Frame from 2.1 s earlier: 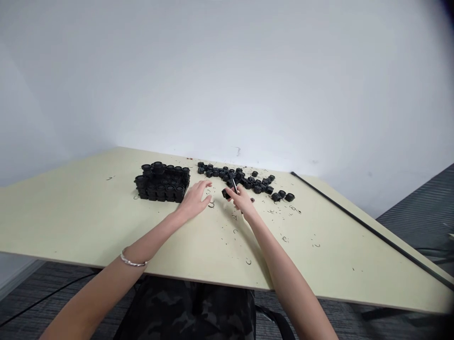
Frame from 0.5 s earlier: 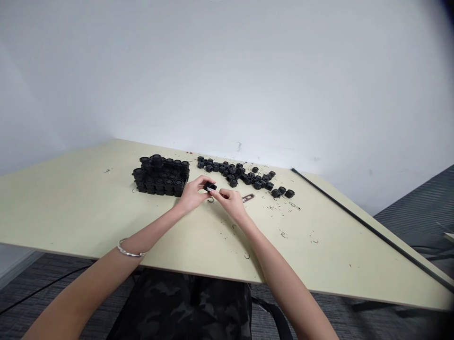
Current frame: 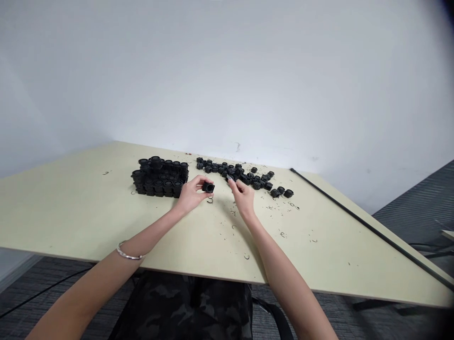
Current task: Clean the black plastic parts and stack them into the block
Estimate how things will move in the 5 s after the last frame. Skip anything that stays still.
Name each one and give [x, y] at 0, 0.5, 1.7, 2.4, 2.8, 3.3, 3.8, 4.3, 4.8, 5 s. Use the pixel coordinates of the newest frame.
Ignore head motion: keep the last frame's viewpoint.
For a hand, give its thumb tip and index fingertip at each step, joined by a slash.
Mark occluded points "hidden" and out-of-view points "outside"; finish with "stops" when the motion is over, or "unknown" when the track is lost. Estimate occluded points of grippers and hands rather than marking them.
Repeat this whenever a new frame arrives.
small metal trimming blade: [230, 178] [219, 183] [214, 191] [213, 192] [214, 192] [213, 192] [213, 193] [214, 191] [215, 188] [231, 187]
black plastic part: [209, 188] [207, 185] [208, 188] [205, 188] [206, 188] [205, 187] [205, 188] [197, 175] [160, 157] [154, 160]
left hand: [214, 193]/[210, 184] [213, 191]/[208, 181] [204, 188]/[214, 186] [207, 191]/[210, 186] [210, 193]/[210, 185] [210, 194]/[210, 185] [210, 195]/[209, 184] [201, 180]/[194, 169] [160, 163]/[164, 152] [165, 167]/[169, 159]
right hand: [229, 180]/[235, 194] [221, 186]/[220, 192] [215, 191]/[218, 200] [215, 192]/[217, 202] [217, 192]/[218, 201] [216, 192]/[217, 202] [216, 193]/[219, 200] [218, 191]/[221, 198] [219, 192]/[221, 195] [233, 188]/[233, 188]

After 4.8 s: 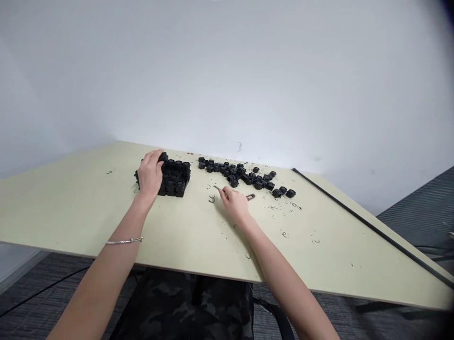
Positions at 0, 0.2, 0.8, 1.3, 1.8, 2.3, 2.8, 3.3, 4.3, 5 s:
small metal trimming blade: [217, 188] [233, 186] [232, 191] [231, 189] [230, 189] [231, 190] [230, 190] [228, 186] [215, 184] [212, 190]
black plastic part: hidden hidden hidden hidden [233, 185] [231, 185] [230, 185] [225, 197] [210, 190] [212, 185]
left hand: [162, 162]/[166, 152] [167, 167]/[171, 159] [168, 169]/[173, 168] [160, 168]/[168, 156] [165, 167]/[173, 155] [152, 167]/[159, 158] [158, 165]/[162, 151] [206, 187]/[212, 177] [213, 196]/[210, 187] [215, 191]/[213, 182]
right hand: [221, 191]/[223, 195] [235, 187]/[235, 187] [232, 192]/[233, 182] [233, 191]/[234, 180] [236, 192]/[235, 182] [236, 194]/[232, 185] [235, 191]/[230, 181] [230, 190]/[223, 184] [220, 187]/[215, 186] [216, 190]/[218, 195]

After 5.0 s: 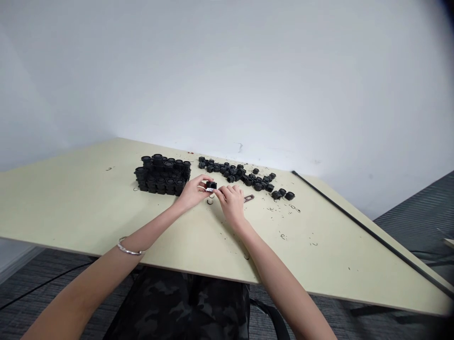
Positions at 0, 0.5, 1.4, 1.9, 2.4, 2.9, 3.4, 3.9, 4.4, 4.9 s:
small metal trimming blade: [212, 190] [216, 190] [227, 184] [218, 187] [230, 182] [240, 184] [235, 188] [240, 187] [245, 183] [230, 179]
black plastic part: [212, 185] [213, 185] [213, 188] [212, 186] [211, 182] [151, 158] [157, 157] [156, 157] hidden hidden
black plastic part: hidden hidden hidden hidden hidden hidden hidden hidden [254, 185] [230, 181]
left hand: [215, 191]/[214, 183] [213, 190]/[217, 182] [212, 191]/[217, 184] [214, 190]/[212, 182] [212, 186]/[208, 175] [164, 162]/[170, 155] [165, 163]/[176, 157] [164, 162]/[174, 158] [193, 176]/[204, 171] [215, 192]/[216, 176]
right hand: [216, 190]/[218, 195] [214, 190]/[221, 197] [223, 184]/[228, 192] [220, 188]/[221, 193] [232, 183]/[231, 191] [245, 189]/[240, 186] [243, 194]/[240, 183] [245, 190]/[243, 183] [250, 191]/[247, 188] [234, 183]/[227, 176]

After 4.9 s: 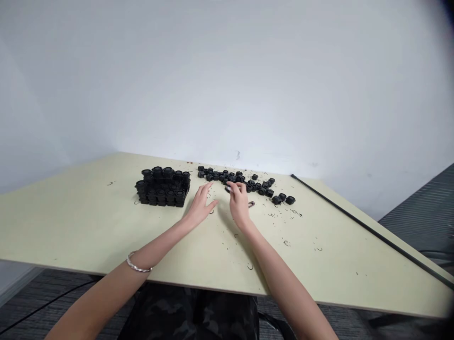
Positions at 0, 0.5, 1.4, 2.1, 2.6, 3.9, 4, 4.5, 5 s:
small metal trimming blade: [229, 187] [216, 195] [213, 195] [220, 188] [215, 192] [211, 196] stops
black plastic part: [229, 189] [215, 195] [208, 194] stops
left hand: [215, 200]/[215, 184] [217, 201]/[217, 193] [211, 200]/[208, 190] [214, 196]/[207, 189] [202, 185]/[211, 194] [201, 186]/[207, 192] [201, 186]/[208, 192] [205, 190]/[206, 185] [205, 190]/[206, 186]
right hand: [234, 190]/[227, 184] [216, 196]/[215, 192] [214, 196]/[212, 193] [224, 191]/[219, 189] [219, 194]/[217, 188] [214, 199]/[211, 198] [213, 200]/[210, 197] [213, 202]/[210, 193] [215, 202]/[211, 192]

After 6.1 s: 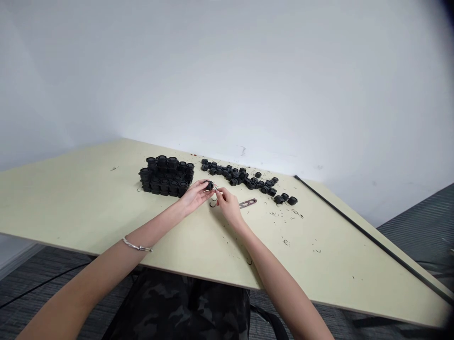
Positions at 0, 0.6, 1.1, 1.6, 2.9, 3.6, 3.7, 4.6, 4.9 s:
small metal trimming blade: [215, 188] [213, 191] [211, 194] [209, 197] [215, 191] [212, 190] stops
black plastic part: [209, 186] [208, 187] [206, 188] [207, 191] [208, 190] [201, 176] [193, 169] [172, 161] [171, 160]
left hand: [209, 184]/[209, 181] [208, 185]/[209, 180] [203, 190]/[204, 181] [203, 193]/[203, 183] [212, 181]/[208, 189] [206, 175]/[201, 177] [199, 171]/[192, 165] [182, 172]/[185, 168] [181, 170]/[184, 170]
right hand: [218, 192]/[214, 194] [215, 192]/[213, 198] [212, 195]/[212, 203] [210, 198]/[212, 203] [214, 195]/[214, 188] [213, 194]/[214, 188] [213, 195]/[213, 190] [220, 199]/[214, 194] [220, 201]/[212, 191]

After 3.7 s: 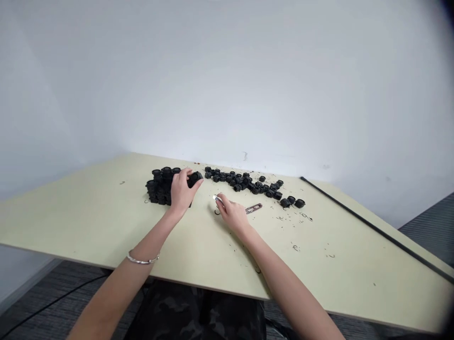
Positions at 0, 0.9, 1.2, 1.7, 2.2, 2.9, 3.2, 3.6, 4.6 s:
small metal trimming blade: [216, 197] [217, 199] [215, 199] [217, 198] [216, 200] [221, 194] [220, 194] [221, 194] [271, 198]
black plastic part: [196, 178] [176, 172] [174, 171] hidden hidden hidden hidden hidden hidden
black plastic part: hidden [225, 199] [223, 198] [224, 197] [213, 194] [175, 171] [175, 170] [173, 170] hidden
left hand: [201, 180]/[195, 174] [185, 181]/[188, 178] [185, 180]/[188, 179] [198, 187]/[204, 183] [213, 199]/[215, 190] [182, 176]/[185, 170] [181, 175]/[185, 171] [182, 176]/[184, 174] [194, 183]/[197, 173]
right hand: [217, 202]/[217, 197] [224, 206]/[218, 201] [224, 207]/[215, 198] [222, 205]/[215, 197] [219, 198]/[212, 189] [223, 200]/[215, 196] [222, 200]/[214, 198] [222, 201]/[214, 198] [275, 202]/[272, 199]

